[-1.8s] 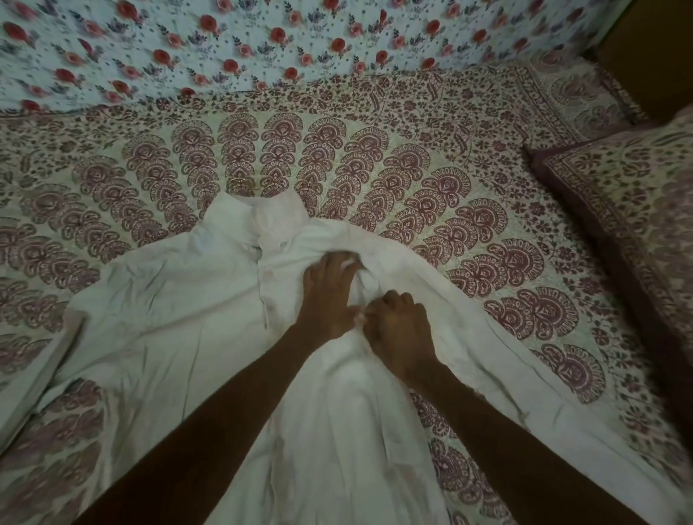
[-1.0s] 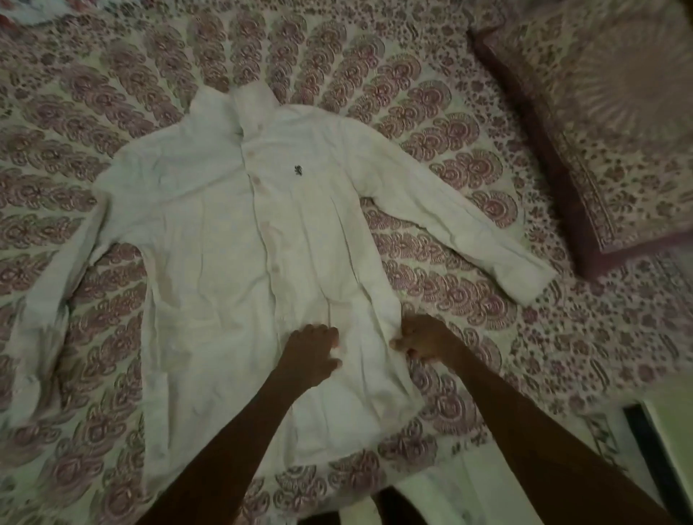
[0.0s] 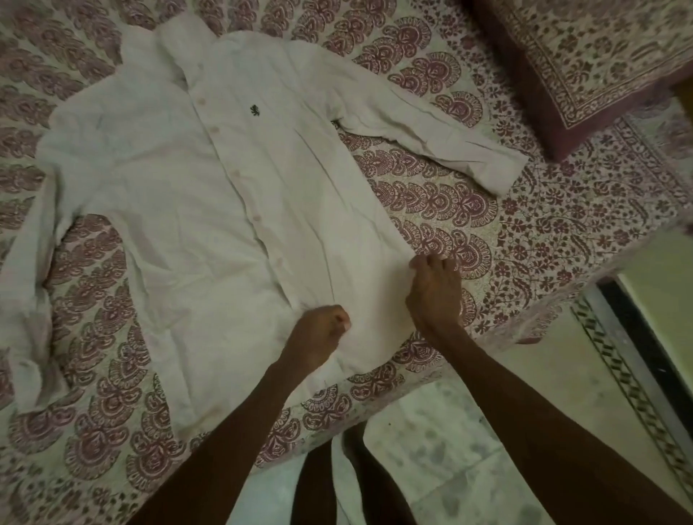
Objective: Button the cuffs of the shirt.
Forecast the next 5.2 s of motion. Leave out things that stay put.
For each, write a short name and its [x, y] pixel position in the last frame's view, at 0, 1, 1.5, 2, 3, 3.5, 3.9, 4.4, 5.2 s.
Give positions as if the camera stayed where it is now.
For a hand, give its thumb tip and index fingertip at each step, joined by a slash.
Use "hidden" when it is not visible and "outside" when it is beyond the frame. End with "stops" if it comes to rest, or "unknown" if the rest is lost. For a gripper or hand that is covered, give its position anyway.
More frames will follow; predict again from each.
white long-sleeved shirt: [251, 211] [202, 223] [157, 224] [113, 227] [114, 224] [104, 233] [130, 236] [103, 249] [39, 277]
left hand: [345, 324]/[347, 328] [57, 341]/[56, 330] [28, 337]/[27, 316] outside outside outside [15, 364]/[33, 372] [13, 364]/[28, 369] outside
right hand: [426, 286]/[418, 268] [139, 340]/[135, 342] [22, 390]/[43, 381] [4, 404]/[28, 366] outside [34, 382]/[49, 384] [39, 369]/[49, 375] [29, 395]/[27, 381] [7, 397]/outside

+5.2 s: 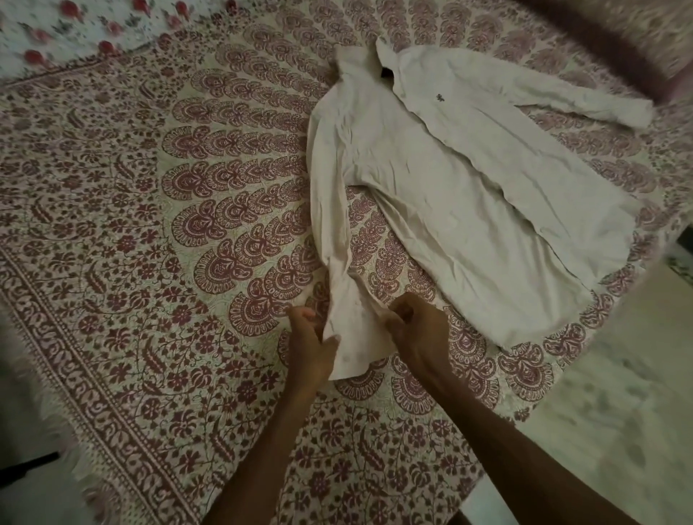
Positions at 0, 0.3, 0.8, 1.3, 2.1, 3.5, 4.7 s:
left hand: [338, 336]/[316, 315] [363, 378]/[353, 349] [363, 362]/[356, 340] [350, 357]/[347, 352] [348, 347]/[357, 354] [376, 338]/[373, 335] [384, 339]/[381, 315]
right hand: [389, 315]/[390, 316] [390, 343]/[378, 324] [388, 336]/[388, 334] [384, 344]/[376, 338] [395, 338]/[396, 352] [387, 337]/[386, 339] [393, 341]/[388, 339]

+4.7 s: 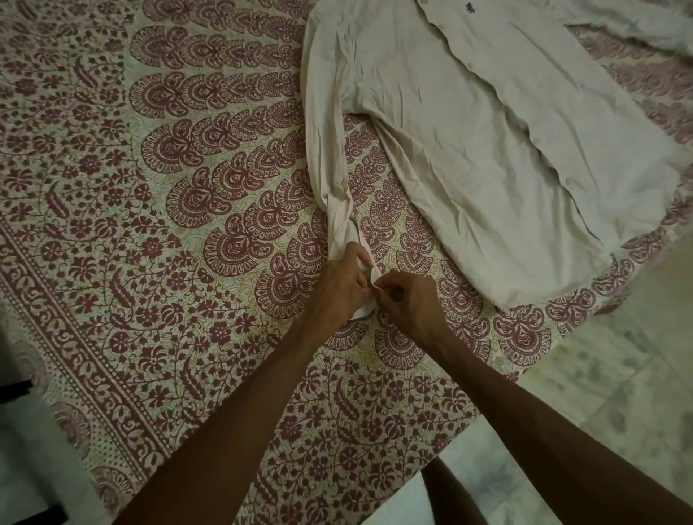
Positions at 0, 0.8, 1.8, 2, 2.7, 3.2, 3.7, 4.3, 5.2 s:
white long-sleeved shirt: [496, 92] [495, 99] [502, 106] [503, 107] [495, 102] [498, 106] [495, 100] stops
left hand: [370, 289]/[369, 263] [371, 286]/[362, 285] [365, 291]/[353, 280] [365, 293]/[351, 278] [363, 292]/[353, 277] [368, 285]/[352, 263] [366, 288]/[346, 269] [369, 287]/[351, 279] [362, 282]/[332, 257]
right hand: [380, 292]/[374, 289] [374, 298]/[370, 295] [375, 303]/[373, 298] [380, 303]/[374, 297] [372, 293]/[371, 289] [371, 289]/[380, 279] [366, 281]/[373, 277] [369, 275]/[374, 274] [365, 269]/[372, 271]

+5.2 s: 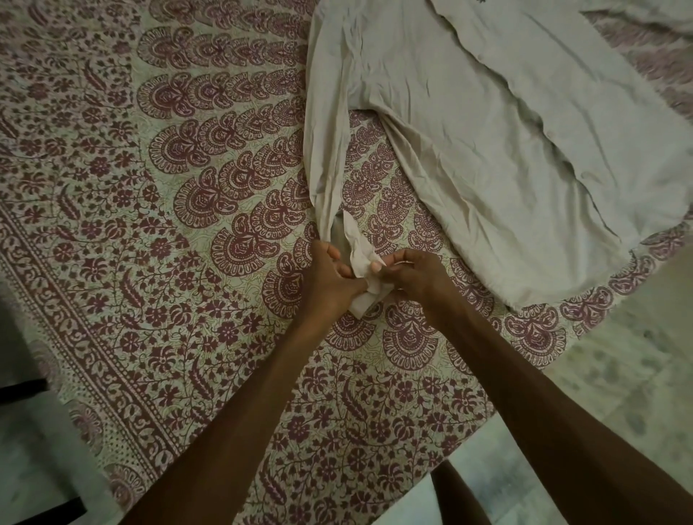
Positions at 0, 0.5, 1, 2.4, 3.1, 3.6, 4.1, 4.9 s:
white long-sleeved shirt: [511, 89] [511, 90] [513, 91] [513, 92] [514, 94] [518, 84] stops
left hand: [370, 281]/[339, 256] [373, 276]/[339, 256] [366, 279]/[344, 258] [374, 272]/[352, 256] [366, 271]/[348, 255] [366, 282]/[358, 271] [336, 275]/[331, 271] [310, 268]/[306, 267]
right hand: [372, 268]/[379, 269] [370, 277]/[373, 275] [374, 268]/[383, 264] [368, 273]/[378, 280] [366, 275]/[373, 274] [372, 281]/[378, 277] [369, 295]/[372, 271] [365, 275]/[371, 288]

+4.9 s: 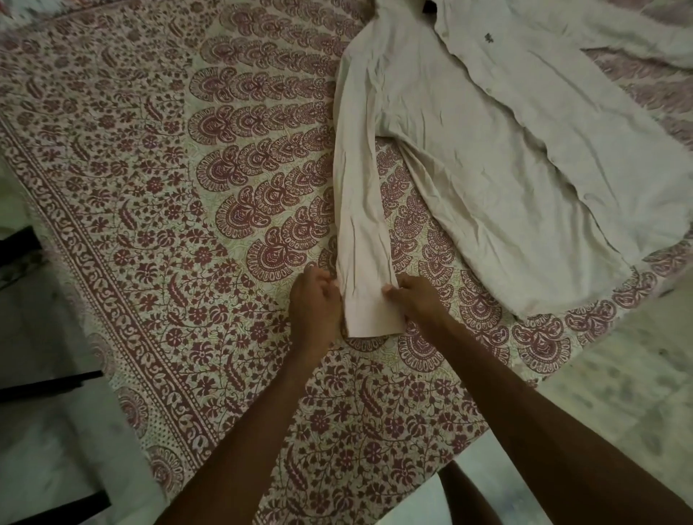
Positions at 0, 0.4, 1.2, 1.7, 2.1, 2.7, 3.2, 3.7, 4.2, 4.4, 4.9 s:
white long-sleeved shirt: [520, 124] [516, 123] [513, 105] [500, 93] [496, 85] [492, 73] [492, 81] [491, 75] [487, 82] [487, 80] [501, 92]
left hand: [336, 277]/[332, 276] [338, 270]/[338, 282] [325, 197]/[325, 215] [342, 70]/[344, 83] [322, 50]/[319, 63] [332, 102]/[324, 115] [279, 104]/[286, 127] [289, 166]/[298, 184] [288, 201]/[290, 212] [306, 228]/[299, 248] [313, 240]/[303, 251]
right hand: [384, 284]/[389, 295] [389, 305]/[398, 318] [381, 227]/[383, 233] [390, 101]/[385, 102] [378, 84]/[379, 90] [392, 97]/[387, 99] [372, 127]/[377, 132] [337, 209]/[335, 202] [310, 233]/[314, 240] [318, 254]/[321, 254] [359, 278]/[367, 277]

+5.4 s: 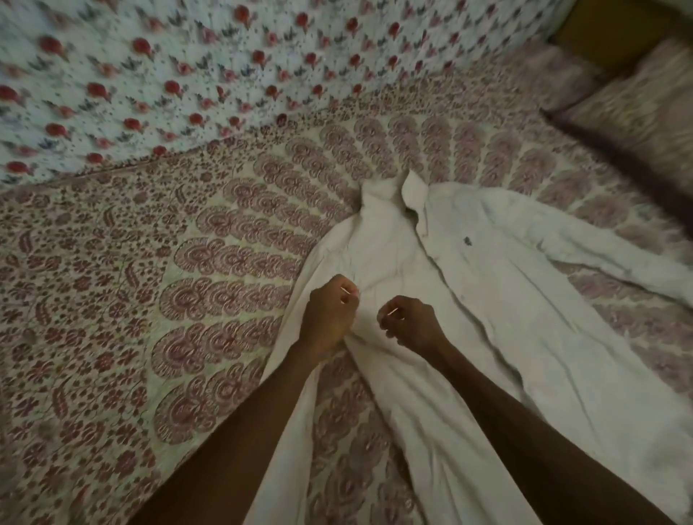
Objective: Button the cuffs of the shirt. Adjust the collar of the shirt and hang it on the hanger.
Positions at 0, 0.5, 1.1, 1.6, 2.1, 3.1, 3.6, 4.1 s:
white long-sleeved shirt: [482, 330] [482, 313] [469, 294] [472, 289] [470, 292] [465, 298] [461, 306] [466, 296]
dark blue hanger with metal hook: [410, 214] [410, 214] [410, 214] [406, 174] [399, 165] [404, 171] stops
left hand: [354, 294]/[356, 296] [388, 213]/[363, 205] [373, 228]/[359, 208] [379, 222]/[374, 206] [373, 220]/[356, 200] [379, 159]/[358, 180] unknown
right hand: [382, 319]/[382, 321] [452, 231]/[448, 236] [424, 165]/[415, 162] [389, 165]/[404, 172] [406, 142]/[398, 148] [407, 160]/[420, 159] [426, 161]/[427, 164] [419, 168]/[416, 172]

